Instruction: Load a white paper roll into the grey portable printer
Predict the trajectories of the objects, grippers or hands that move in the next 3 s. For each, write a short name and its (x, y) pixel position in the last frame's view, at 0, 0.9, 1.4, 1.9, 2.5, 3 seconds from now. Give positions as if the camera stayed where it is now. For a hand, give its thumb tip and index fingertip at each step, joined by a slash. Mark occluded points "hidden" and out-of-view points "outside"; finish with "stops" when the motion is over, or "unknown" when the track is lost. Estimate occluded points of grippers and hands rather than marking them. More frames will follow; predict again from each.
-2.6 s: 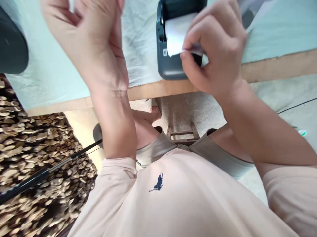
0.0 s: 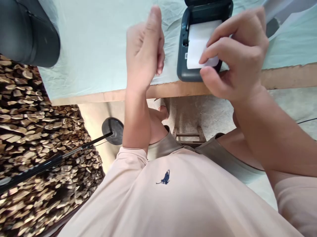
grey portable printer: (202, 46) (205, 42) (208, 24) (195, 29) (205, 25) (218, 15)
white paper roll with wide core: (202, 41) (204, 44) (207, 24) (202, 55) (202, 68) (211, 56)
left hand: (151, 3)/(163, 57) (188, 39)/(179, 58) (199, 37)/(193, 42) outside (165, 21)/outside (187, 1)/outside
right hand: (204, 72)/(203, 61) (219, 49)/(220, 45) unknown

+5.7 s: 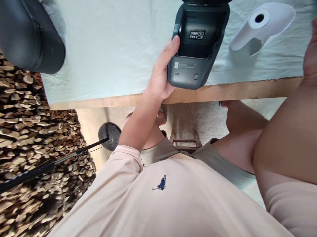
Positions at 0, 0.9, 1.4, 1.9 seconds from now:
left hand: (167, 50)/(182, 59) (169, 46)/(184, 48) (163, 53)/(177, 59) (181, 43)/(191, 42)

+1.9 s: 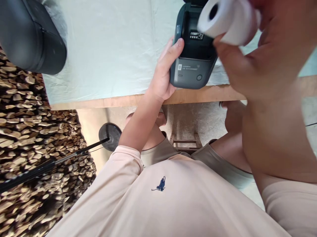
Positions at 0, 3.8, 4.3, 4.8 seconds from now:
grey portable printer: (194, 47) (206, 52) (205, 51) (198, 46)
white paper roll with narrow core: hidden (213, 47) (209, 59) (266, 16)
left hand: (180, 44)/(190, 43) (188, 46)/(206, 52) (197, 51)/(208, 42) (183, 39)/(202, 36)

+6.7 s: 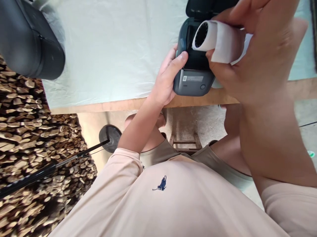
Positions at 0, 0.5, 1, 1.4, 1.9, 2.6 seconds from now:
grey portable printer: (197, 58) (193, 56) (199, 58) (192, 55) (176, 75) (182, 60)
white paper roll with wide core: (219, 40) (195, 51) (199, 65) (191, 79) (177, 96) (182, 89)
left hand: (188, 54)/(196, 43) (179, 48)/(198, 45) (193, 73)/(195, 48) (186, 72)/(185, 38) (162, 72)/(188, 63) (156, 76)/(165, 64)
right hand: (222, 56)/(231, 11) (195, 76)/(196, 59) (289, 27)/outside (216, 64)/(211, 31) unknown

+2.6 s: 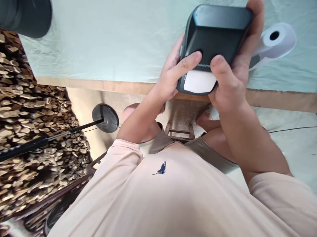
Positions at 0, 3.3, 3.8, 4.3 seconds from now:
grey portable printer: (211, 49) (215, 58) (213, 53) (211, 58)
white paper roll with wide core: (200, 82) outside stops
white paper roll with narrow core: (272, 43) (266, 48) (252, 49) (232, 49)
left hand: (174, 62)/(188, 49) (201, 45)/(223, 39) (196, 45)/(212, 34) (202, 47)/(216, 43)
right hand: (219, 66)/(253, 3) (243, 61)/(276, 25) unknown

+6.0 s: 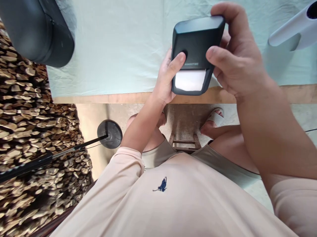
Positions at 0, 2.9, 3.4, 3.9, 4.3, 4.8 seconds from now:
white paper roll with wide core: (296, 29) (296, 29) (258, 38) (227, 46) (204, 51) (203, 63)
white paper roll with narrow core: (190, 80) (243, 39) stops
left hand: (183, 54)/(191, 31) (180, 54)/(193, 51) (177, 55)/(189, 63) (186, 53)/(197, 57) (189, 51)/(202, 37) (199, 66)/(200, 50)
right hand: (213, 54)/(216, 13) (236, 52)/(257, 11) unknown

